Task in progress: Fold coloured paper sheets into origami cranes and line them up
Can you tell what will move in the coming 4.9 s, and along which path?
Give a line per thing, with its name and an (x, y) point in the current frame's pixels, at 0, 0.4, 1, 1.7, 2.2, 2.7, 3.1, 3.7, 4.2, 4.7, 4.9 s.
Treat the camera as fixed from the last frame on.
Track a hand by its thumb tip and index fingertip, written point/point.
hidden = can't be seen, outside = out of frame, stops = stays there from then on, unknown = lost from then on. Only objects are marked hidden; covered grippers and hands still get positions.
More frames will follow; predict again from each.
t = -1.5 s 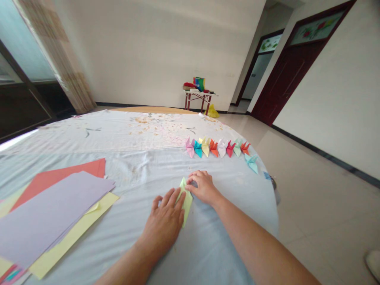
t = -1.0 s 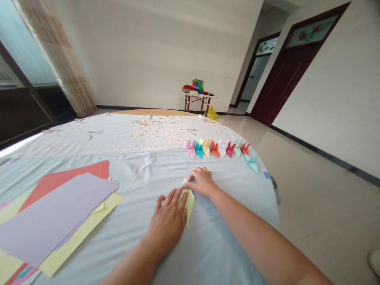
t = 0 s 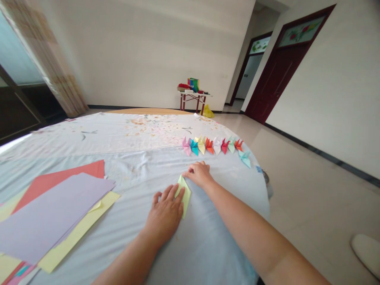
light green folded paper: (184, 195) (184, 194) (183, 196) (182, 197) (181, 196) (182, 189) (178, 188) stops
left hand: (181, 203)/(185, 190) (181, 203)/(185, 190) (178, 198)/(185, 184) (176, 200)/(182, 185) (176, 203)/(179, 182) (181, 203)/(182, 196) (170, 198)/(177, 192) (176, 196)/(177, 196) stops
right hand: (181, 174)/(189, 176) (186, 187)/(194, 182) (191, 189)/(188, 187) (185, 217)/(187, 191) (183, 183)/(187, 182) (190, 176)/(191, 180) (183, 197)/(181, 189) (182, 196)/(181, 193) (181, 195)/(182, 193) (181, 191)/(183, 191) (181, 190)/(184, 191)

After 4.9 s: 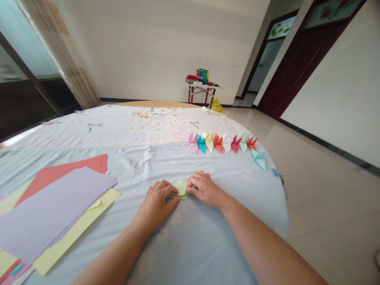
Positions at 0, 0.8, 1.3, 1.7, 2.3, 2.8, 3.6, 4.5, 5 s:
right hand: (185, 191)/(188, 192) (184, 192)/(188, 193) (184, 191)/(189, 192) (184, 193)/(188, 191) (183, 191)/(186, 191) (182, 192)/(188, 188) (186, 194)/(189, 192) (193, 199)/(182, 194) (186, 198)/(185, 195)

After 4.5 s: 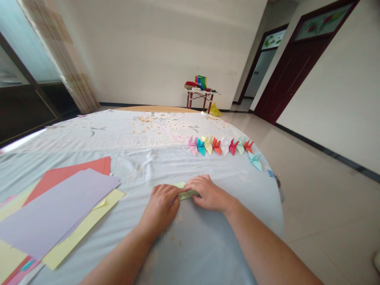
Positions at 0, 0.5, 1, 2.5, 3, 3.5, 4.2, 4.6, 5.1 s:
left hand: (179, 198)/(187, 194) (183, 197)/(183, 197) (185, 198)/(185, 202) (180, 194)/(178, 195) (178, 194)/(178, 194) (176, 195)/(181, 185) (177, 192)/(178, 181) (180, 190)/(181, 192) (182, 201)/(184, 204)
right hand: (194, 199)/(183, 193) (187, 197)/(186, 195) (186, 198)/(187, 196) (186, 193)/(190, 193) (187, 194)/(191, 191) (192, 194)/(187, 184) (188, 198)/(189, 185) (188, 198)/(190, 188) (191, 205)/(187, 196)

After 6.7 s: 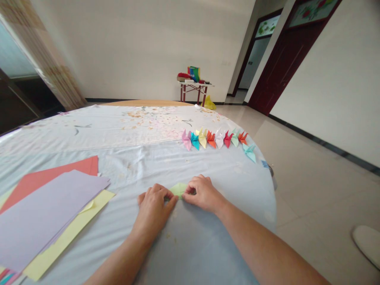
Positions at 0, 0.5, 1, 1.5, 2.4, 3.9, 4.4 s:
left hand: (176, 196)/(173, 201) (175, 196)/(172, 198) (171, 196)/(169, 197) (171, 196)/(170, 196) (174, 191)/(172, 188) (179, 200)/(180, 201) (178, 193)/(178, 198)
right hand: (183, 197)/(187, 198) (181, 195)/(187, 194) (185, 196)/(191, 190) (182, 198)/(187, 184) (186, 183)/(183, 178) (183, 198)/(184, 196) (182, 192)/(187, 193)

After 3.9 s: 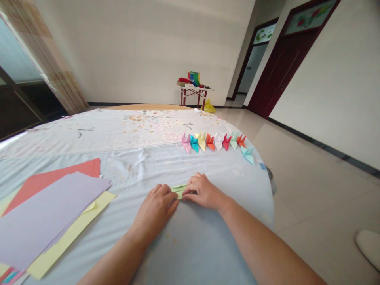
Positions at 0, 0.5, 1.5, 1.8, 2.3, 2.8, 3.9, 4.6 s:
light green folded paper: (179, 192) (178, 191) (177, 190) (177, 191) (179, 191) (179, 193) (172, 183) (171, 181)
left hand: (178, 201)/(179, 202) (178, 194)/(177, 200) (176, 194)/(174, 198) (175, 195)/(172, 194) (168, 197)/(168, 194) (171, 195)/(170, 195) (171, 184)/(174, 182) (171, 184)/(173, 185)
right hand: (182, 199)/(183, 197) (182, 194)/(186, 195) (180, 195)/(185, 194) (177, 195)/(187, 190) (188, 194)/(194, 187) (187, 193)/(189, 181) (175, 181)/(176, 177) (176, 182)/(176, 183)

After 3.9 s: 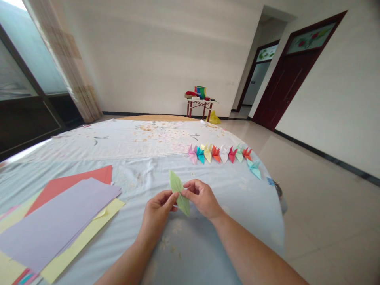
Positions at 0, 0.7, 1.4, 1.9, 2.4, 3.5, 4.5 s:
right hand: (183, 192)/(184, 188) (183, 193)/(184, 194) (182, 194)/(182, 196) (181, 196)/(179, 198) (180, 198)/(183, 195) stops

